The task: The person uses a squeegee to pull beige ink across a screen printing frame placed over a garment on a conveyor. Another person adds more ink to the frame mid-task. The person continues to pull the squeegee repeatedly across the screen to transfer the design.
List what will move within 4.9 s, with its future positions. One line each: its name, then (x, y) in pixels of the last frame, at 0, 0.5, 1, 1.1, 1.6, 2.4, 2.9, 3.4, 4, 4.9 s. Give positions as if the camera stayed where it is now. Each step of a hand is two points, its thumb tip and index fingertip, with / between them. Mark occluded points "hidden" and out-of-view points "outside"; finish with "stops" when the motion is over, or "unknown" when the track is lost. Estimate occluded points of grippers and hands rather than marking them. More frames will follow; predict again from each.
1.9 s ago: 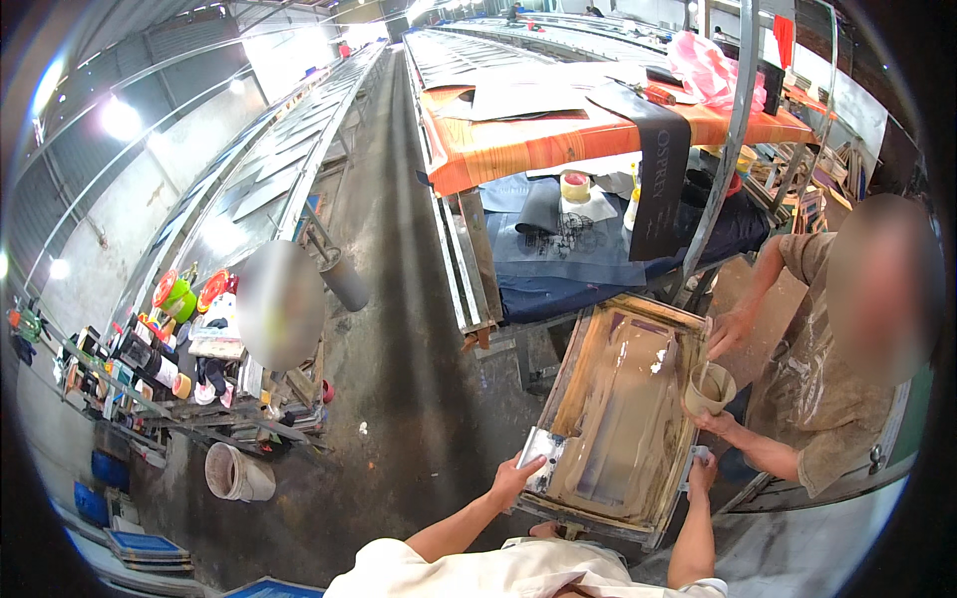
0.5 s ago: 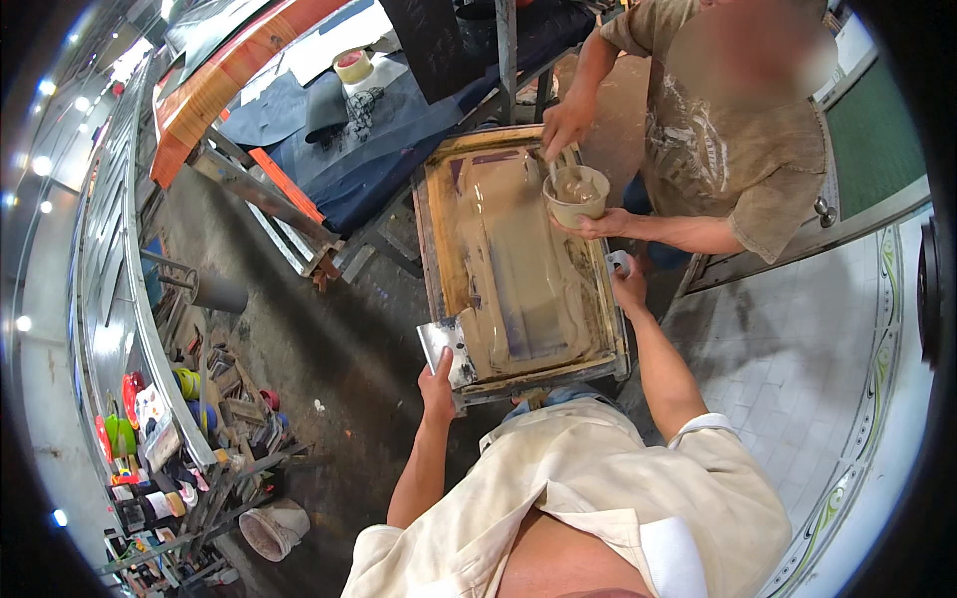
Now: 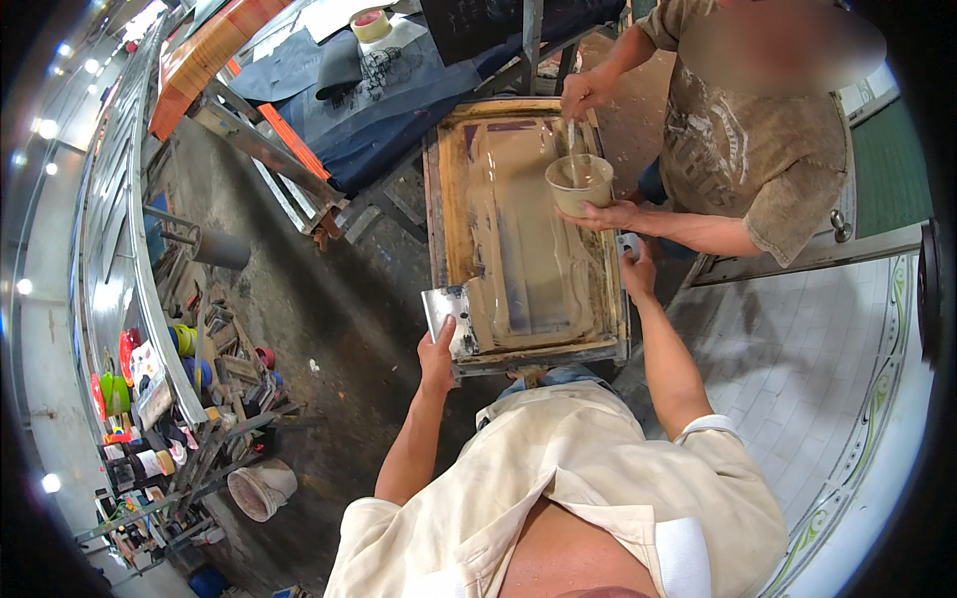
wooden screen printing frame: (526, 235) (525, 232) (526, 237) (527, 237) (528, 235) (525, 243) (520, 265) (523, 284) (509, 337) (386, 446)
metal-handled squeegee: (452, 318) (450, 318) (461, 306) (460, 305) (460, 306) (450, 306) (434, 328) (433, 357) (445, 435) (429, 528)
left hand: (449, 319)/(454, 315) (447, 318)/(451, 316) (459, 309)/(458, 307) (458, 307)/(458, 308) (456, 307)/(459, 311) (444, 307)/(449, 307) (427, 328)/(434, 326) (427, 360)/(434, 354) (439, 437)/(444, 427) (428, 533)/(425, 524)
right hand: (623, 250)/(636, 236) (625, 250)/(638, 233) (635, 240)/(637, 233) (637, 238)/(636, 237) (636, 240)/(637, 251) (642, 238)/(641, 244) (639, 273)/(635, 272) (645, 297)/(642, 295) (637, 328)/(633, 325) (476, 380)/(471, 374)

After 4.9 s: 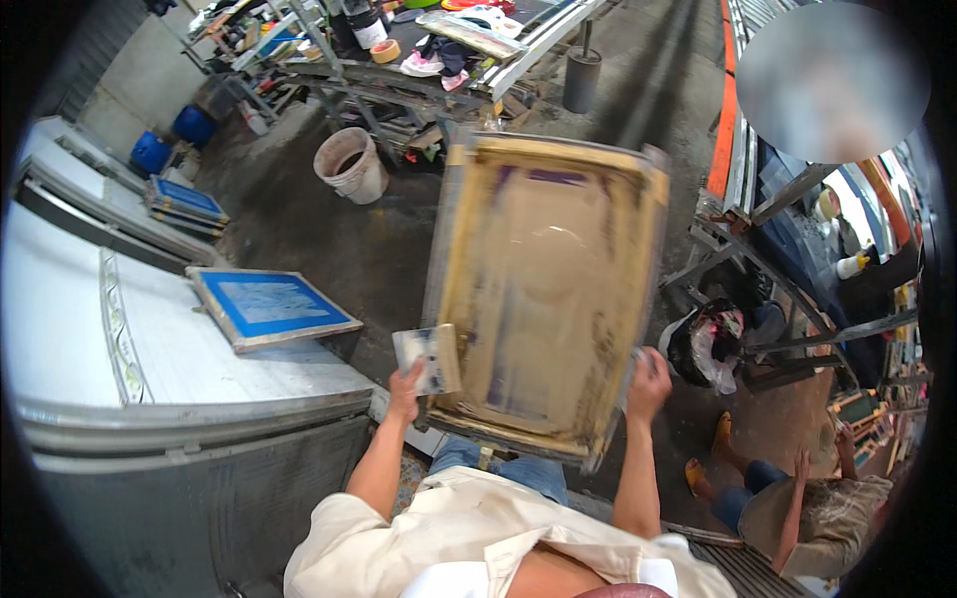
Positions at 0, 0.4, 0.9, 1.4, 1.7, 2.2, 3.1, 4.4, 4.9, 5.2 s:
wooden screen printing frame: (541, 292) (365, 234) (262, 187) (227, 114) (256, 58) (292, 29) outside outside stops
metal-handled squeegee: (426, 360) (307, 336) (222, 249) (180, 157) (203, 84) (242, 43) outside outside outside outside
left hand: (423, 360)/(425, 356) (298, 335)/(305, 337) (214, 250)/(220, 257) (175, 156)/(179, 161) (197, 84)/(202, 86) (237, 40)/(243, 42) outside outside outside outside
right hand: (645, 357)/(645, 351) (436, 188)/(440, 187) (290, 122)/(296, 122) (245, 71)/(251, 71) (262, 30)/(272, 31) (299, 6)/(309, 6) outside outside stops

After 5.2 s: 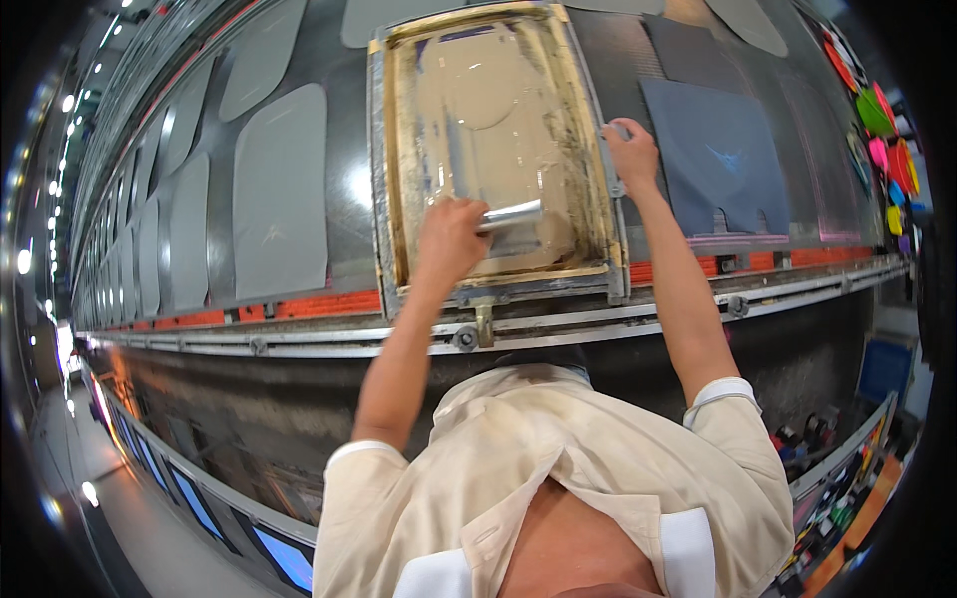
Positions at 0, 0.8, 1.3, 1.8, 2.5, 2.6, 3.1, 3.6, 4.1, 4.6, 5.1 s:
metal-handled squeegee: (496, 221) (473, 202) (470, 70) (480, 149) (480, 63) (477, 41) (469, 23) (500, 187) (507, 247) (476, 33) (477, 49)
left hand: (484, 229)/(486, 218) (455, 204)/(458, 194) (459, 81)/(456, 69) (459, 153)/(463, 142) (474, 76)/(464, 68) (465, 53)/(458, 46) (459, 38)/(455, 26) (485, 193)/(479, 184) (487, 255)/(490, 235) (460, 46)/(456, 35) (466, 62)/(464, 49)
right hand: (607, 129)/(615, 125) (615, 129)/(616, 128) (616, 145)/(616, 143) (626, 150)/(630, 136) (499, 73)/(504, 59) (494, 49)/(498, 38) (486, 33)/(489, 25) (530, 190)/(525, 178) (541, 244)/(530, 228) (494, 41)/(494, 31) (496, 57)/(494, 48)

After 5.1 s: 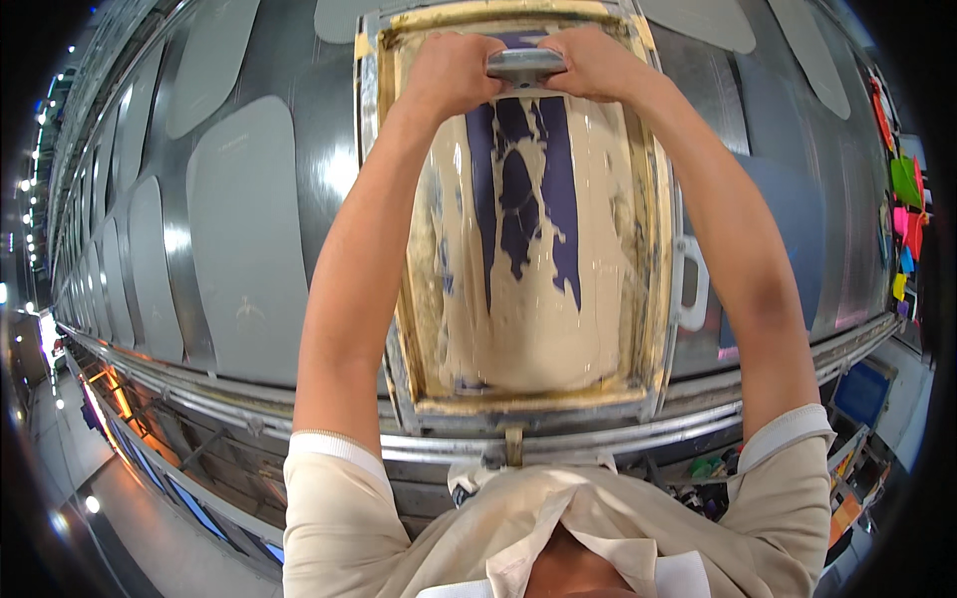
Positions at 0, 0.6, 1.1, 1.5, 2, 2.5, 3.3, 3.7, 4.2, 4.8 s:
wooden screen printing frame: (520, 209) (520, 209) (521, 199) (519, 195) (523, 206) (523, 203) (369, 200) (319, 221) (320, 231) (320, 232)
metal-handled squeegee: (520, 67) (538, 355) (529, 411) (533, 383) (517, 73) (513, 85) (369, 379) (300, 364) (263, 250) (273, 72)
left hand: (503, 86)/(500, 65) (518, 360)/(523, 346) (500, 420)/(515, 411) (504, 391)/(523, 382) (490, 86)/(496, 71) (493, 96)/(492, 79) (351, 380)/(352, 370) (292, 372)/(287, 362) (258, 263)/(252, 247) (265, 96)/(266, 77)
right hand: (548, 85)/(545, 68) (600, 320)/(609, 287) (687, 209)/(688, 216) (693, 211)/(693, 221) (688, 223)/(690, 236) (692, 224)/(693, 235) (515, 201)/(523, 194) (395, 221)/(409, 223) (381, 215)/(403, 205) (284, 88)/(295, 71)

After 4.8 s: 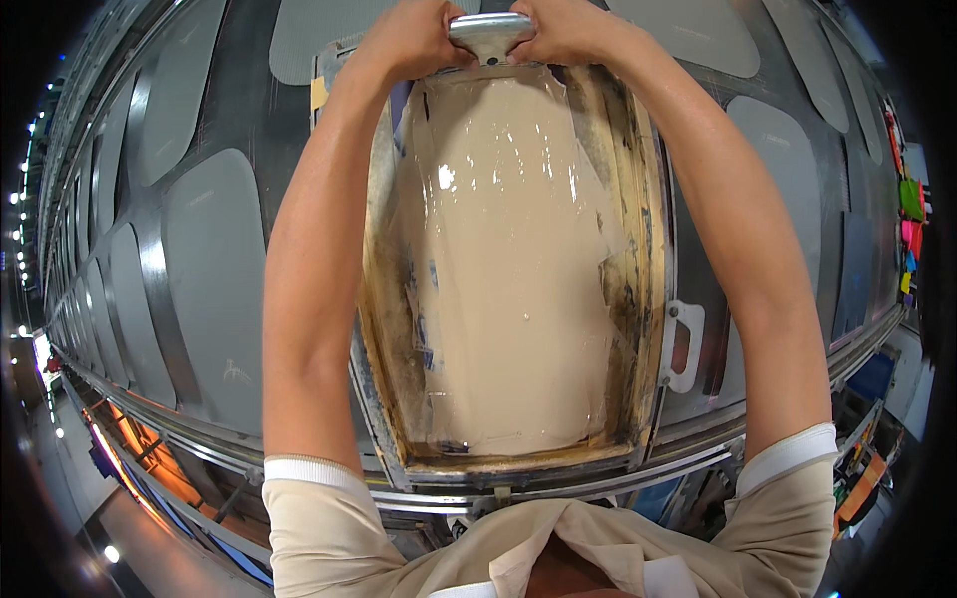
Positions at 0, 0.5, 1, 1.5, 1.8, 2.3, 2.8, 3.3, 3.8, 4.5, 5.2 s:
wooden screen printing frame: (508, 254) (508, 254) (508, 254) (508, 254) (508, 254) (508, 254) (506, 253) (653, 230) (745, 233) (726, 239) (727, 239)
metal-handled squeegee: (490, 34) (525, 344) (521, 344) (492, 32) (500, 86) (526, 416) (520, 423) (669, 401) (777, 366) (766, 367) (778, 155)
left hand: (469, 64)/(462, 38) (495, 352)/(499, 346) (489, 353)/(494, 342) (469, 60)/(463, 35) (476, 112)/(471, 83) (492, 419)/(504, 411) (488, 427)/(503, 414) (647, 413)/(661, 399) (758, 375)/(774, 364) (747, 380)/(768, 365) (765, 150)/(772, 139)
right hand: (524, 62)/(526, 45) (567, 350)/(562, 336) (559, 346)/(564, 337) (525, 53)/(520, 37) (531, 101)/(529, 82) (552, 426)/(552, 405) (675, 257)/(679, 257) (812, 237)/(804, 233) (830, 251)/(824, 254) (825, 252)/(820, 257) (842, 227)/(844, 206)

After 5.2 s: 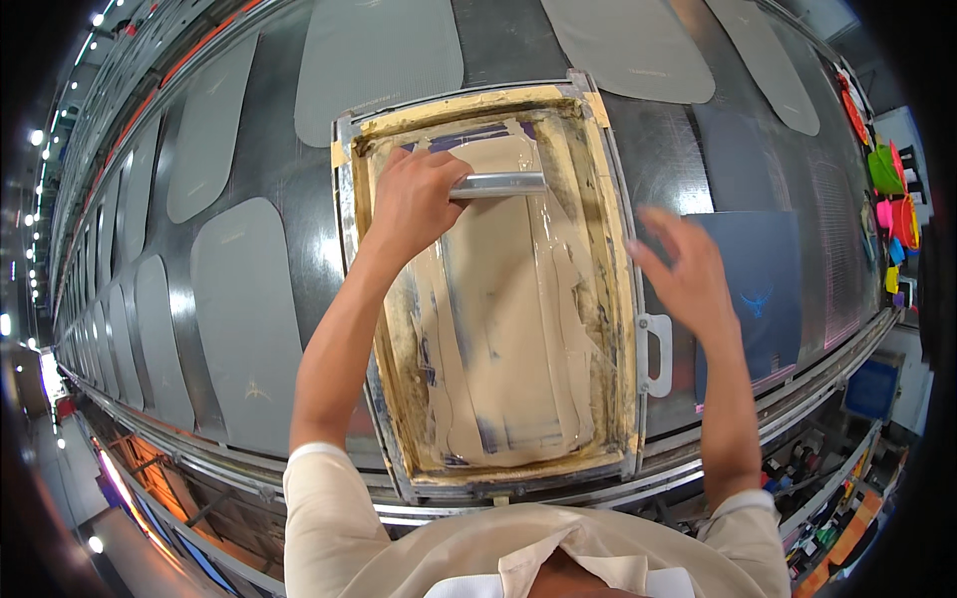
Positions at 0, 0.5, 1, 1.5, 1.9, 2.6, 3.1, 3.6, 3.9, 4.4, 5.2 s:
wooden screen printing frame: (493, 292) (493, 292) (493, 292) (493, 292) (493, 292) (496, 274) (500, 274) (496, 287) (493, 284) (511, 280) (501, 261)
metal-handled squeegee: (487, 187) (473, 104) (503, 316) (509, 384) (509, 360) (505, 470) (511, 401) (472, 127) (463, 192) (526, 466) (525, 432)
left hand: (458, 190)/(462, 174) (455, 126)/(450, 107) (482, 330)/(483, 313) (488, 391)/(487, 383) (489, 368)/(486, 367) (484, 482)/(495, 472) (481, 414)/(498, 404) (451, 141)/(446, 125) (454, 204)/(454, 189) (508, 468)/(511, 462) (506, 437)/(512, 430)
right hand: (633, 248)/(646, 213) (492, 121)/(499, 104) (532, 326)/(536, 311) (539, 385)/(542, 374) (535, 364)/(539, 356) (645, 282)/(651, 276) (658, 296)/(664, 292) (655, 311)/(662, 311) (651, 302)/(656, 300) (676, 278)/(679, 276) (658, 263)/(658, 248)

